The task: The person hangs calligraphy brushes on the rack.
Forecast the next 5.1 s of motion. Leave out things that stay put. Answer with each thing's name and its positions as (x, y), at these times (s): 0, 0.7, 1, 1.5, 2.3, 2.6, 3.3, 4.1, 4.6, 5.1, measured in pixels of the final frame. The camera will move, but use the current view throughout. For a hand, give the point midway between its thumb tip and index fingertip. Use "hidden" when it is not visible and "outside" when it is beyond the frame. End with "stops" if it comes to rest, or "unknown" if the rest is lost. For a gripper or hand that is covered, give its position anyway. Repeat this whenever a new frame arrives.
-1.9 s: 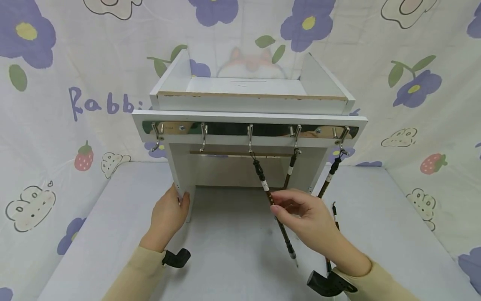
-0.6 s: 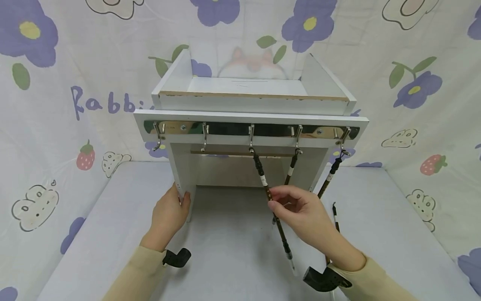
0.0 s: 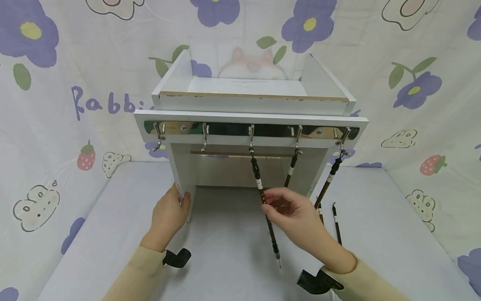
mottled brown calligraphy brush: (266, 209) (248, 200) (245, 198) stops
dark slim calligraphy brush: (339, 238) (339, 238) (339, 238) (339, 238) (339, 238) (339, 238) (339, 238) (339, 238) (339, 238) (345, 250)
right hand: (265, 198) (250, 193) (248, 190) (247, 188) (252, 186) (257, 192) (281, 205) (315, 222) (336, 218) (335, 221)

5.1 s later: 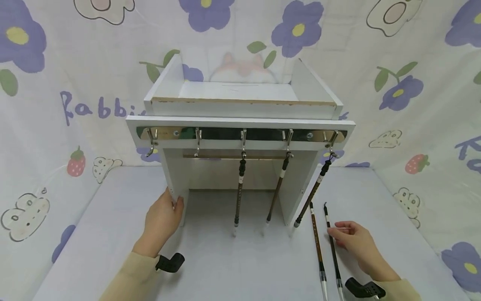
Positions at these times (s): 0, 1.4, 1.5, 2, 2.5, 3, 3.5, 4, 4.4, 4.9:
dark slim calligraphy brush: (333, 249) (334, 244) (334, 243) (335, 237) (337, 232) (339, 219) (335, 216) (312, 219) (287, 215) (261, 212)
right hand: (327, 220) (327, 224) (326, 223) (327, 211) (332, 207) (338, 200) (338, 199) (318, 199) (291, 199) (265, 198)

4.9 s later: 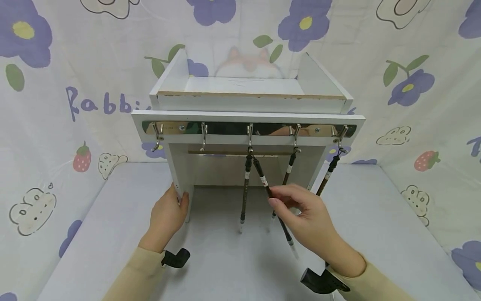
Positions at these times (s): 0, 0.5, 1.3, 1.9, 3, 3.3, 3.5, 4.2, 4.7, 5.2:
dark slim calligraphy brush: (274, 205) (263, 203) (240, 201) (239, 205) (241, 204) (244, 204) (246, 205) (233, 207) (221, 205) (212, 200)
right hand: (271, 195) (257, 190) (235, 187) (234, 187) (235, 185) (239, 186) (241, 188) (235, 201) (225, 202) (216, 198)

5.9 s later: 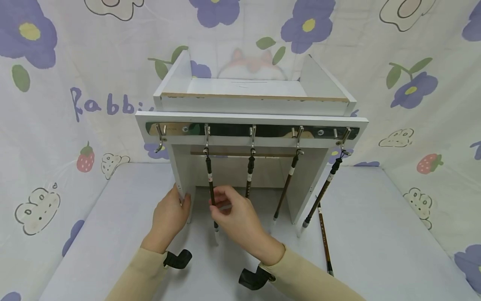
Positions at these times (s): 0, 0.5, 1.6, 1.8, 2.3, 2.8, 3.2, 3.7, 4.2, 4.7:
right hand: (218, 196) (219, 196) (252, 212) (262, 215) (287, 225) (307, 228) (318, 222) stops

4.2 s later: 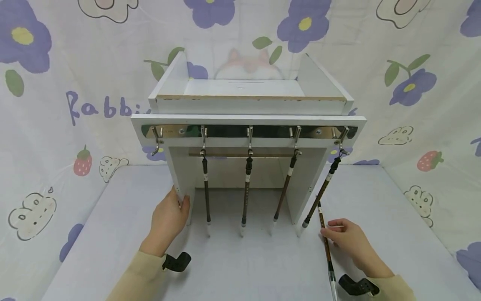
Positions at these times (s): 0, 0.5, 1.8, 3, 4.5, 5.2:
reddish-brown calligraphy brush: (327, 247) (327, 247) (335, 242) (365, 202) (307, 202) (269, 204)
right hand: (321, 220) (320, 221) (326, 216) (360, 184) (304, 195) (269, 196)

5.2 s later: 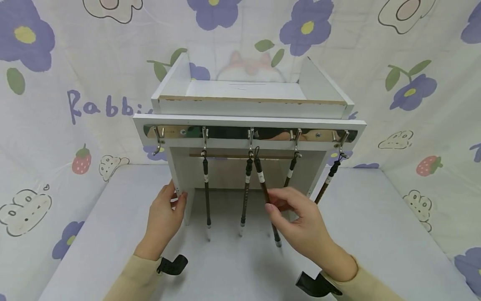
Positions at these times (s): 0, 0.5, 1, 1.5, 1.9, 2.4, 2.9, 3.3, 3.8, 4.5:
reddish-brown calligraphy brush: (269, 206) (251, 206) (233, 207) (221, 208) (209, 207) (199, 208) (202, 205) (206, 206) (210, 207) (201, 209)
right hand: (269, 197) (252, 196) (235, 198) (222, 198) (211, 199) (201, 197) (202, 194) (206, 195) (217, 203) (217, 217)

